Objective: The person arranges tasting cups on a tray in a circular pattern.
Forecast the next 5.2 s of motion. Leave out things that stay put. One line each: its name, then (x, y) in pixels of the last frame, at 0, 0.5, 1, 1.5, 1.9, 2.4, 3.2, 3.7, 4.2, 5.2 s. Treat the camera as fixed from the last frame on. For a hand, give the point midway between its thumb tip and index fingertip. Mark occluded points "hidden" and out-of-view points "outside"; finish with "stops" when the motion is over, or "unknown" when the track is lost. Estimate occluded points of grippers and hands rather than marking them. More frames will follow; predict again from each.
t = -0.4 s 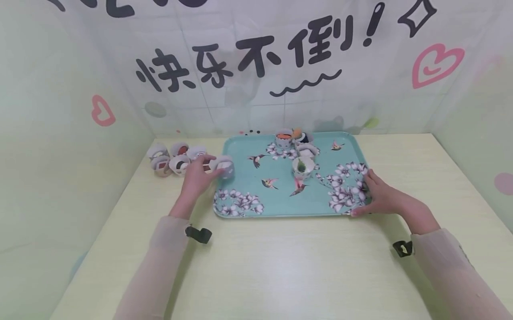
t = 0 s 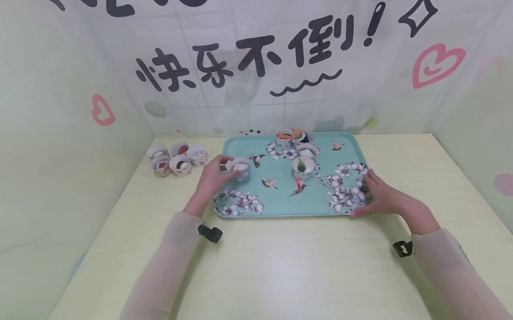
gray tasting cup with white square sushi: (239, 169) (257, 174) (275, 177) (285, 178) (288, 179) (295, 180) (300, 182) stops
left hand: (228, 164) (248, 169) (266, 173) (276, 175) (280, 175) (286, 176) (289, 177) (278, 171) (260, 165) (210, 155)

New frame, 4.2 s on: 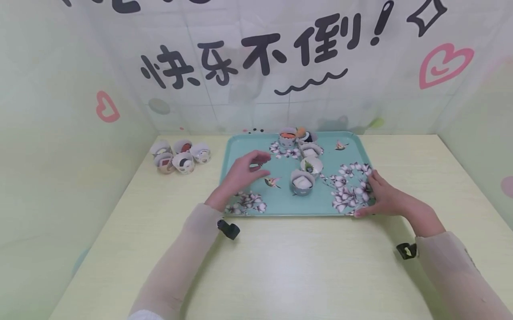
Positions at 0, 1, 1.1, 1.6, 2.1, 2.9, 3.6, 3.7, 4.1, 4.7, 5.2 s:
left hand: (263, 164) (214, 154) (209, 152) (190, 150) (172, 151) (155, 151) (155, 158) (155, 158) (156, 159) (155, 159) (151, 155)

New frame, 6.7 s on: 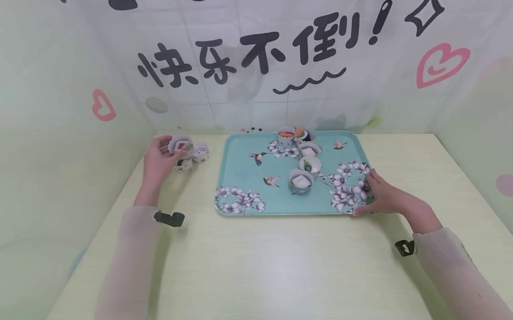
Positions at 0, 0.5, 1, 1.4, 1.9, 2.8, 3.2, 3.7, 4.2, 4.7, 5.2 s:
tasting cup with red-centered square sushi: (181, 148) (201, 153) (224, 159) (239, 166) (253, 172) (273, 183) (280, 186) (288, 187) stops
left hand: (171, 144) (191, 151) (215, 157) (231, 163) (245, 169) (266, 180) (275, 184) (282, 185) (276, 183) (259, 178) (238, 172)

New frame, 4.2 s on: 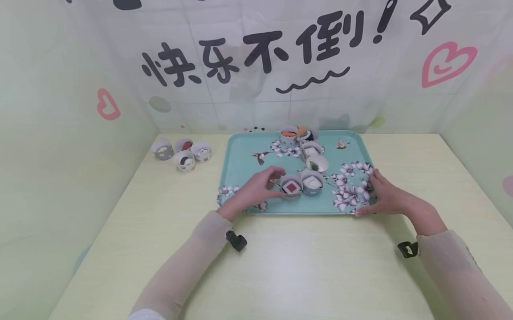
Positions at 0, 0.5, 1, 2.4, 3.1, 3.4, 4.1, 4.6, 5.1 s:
white tasting cup with seaweed-banded rice: (184, 161) (184, 161) (184, 161) hidden (185, 160) (184, 161) (187, 163) (195, 161) (209, 159)
left hand: (278, 183) (262, 177) (241, 171) (185, 149) (175, 154) (174, 156) (177, 160) (185, 157) (199, 156)

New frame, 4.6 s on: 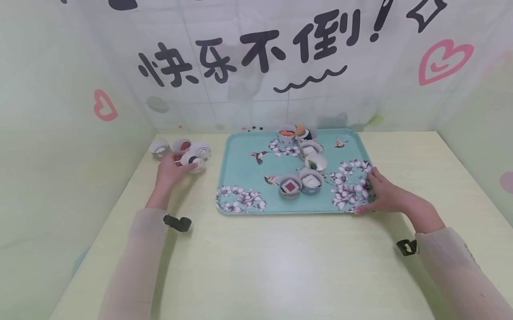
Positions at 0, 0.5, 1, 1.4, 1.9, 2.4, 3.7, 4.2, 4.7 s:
white tasting cup with seaweed-banded rice: (193, 161) (207, 159) (229, 161) (248, 165) (262, 174) (269, 179) stops
left hand: (183, 158) (197, 157) (219, 158) (239, 163) (254, 171) (261, 177) (238, 159) (209, 149) (190, 151)

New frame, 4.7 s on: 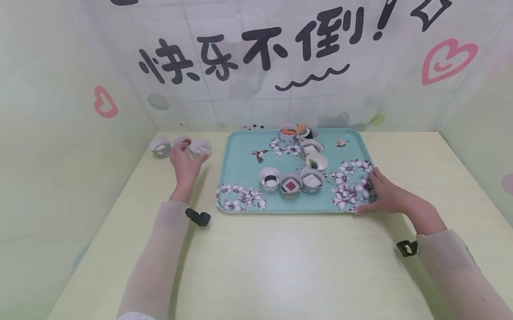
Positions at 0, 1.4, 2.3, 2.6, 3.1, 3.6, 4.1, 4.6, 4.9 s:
white tasting cup with pale sushi: (200, 149) (209, 148) (232, 150) (241, 155) (252, 164) (257, 165) stops
left hand: (191, 149) (199, 148) (222, 149) (230, 154) (242, 163) (247, 166) (238, 160) (214, 145) (192, 140)

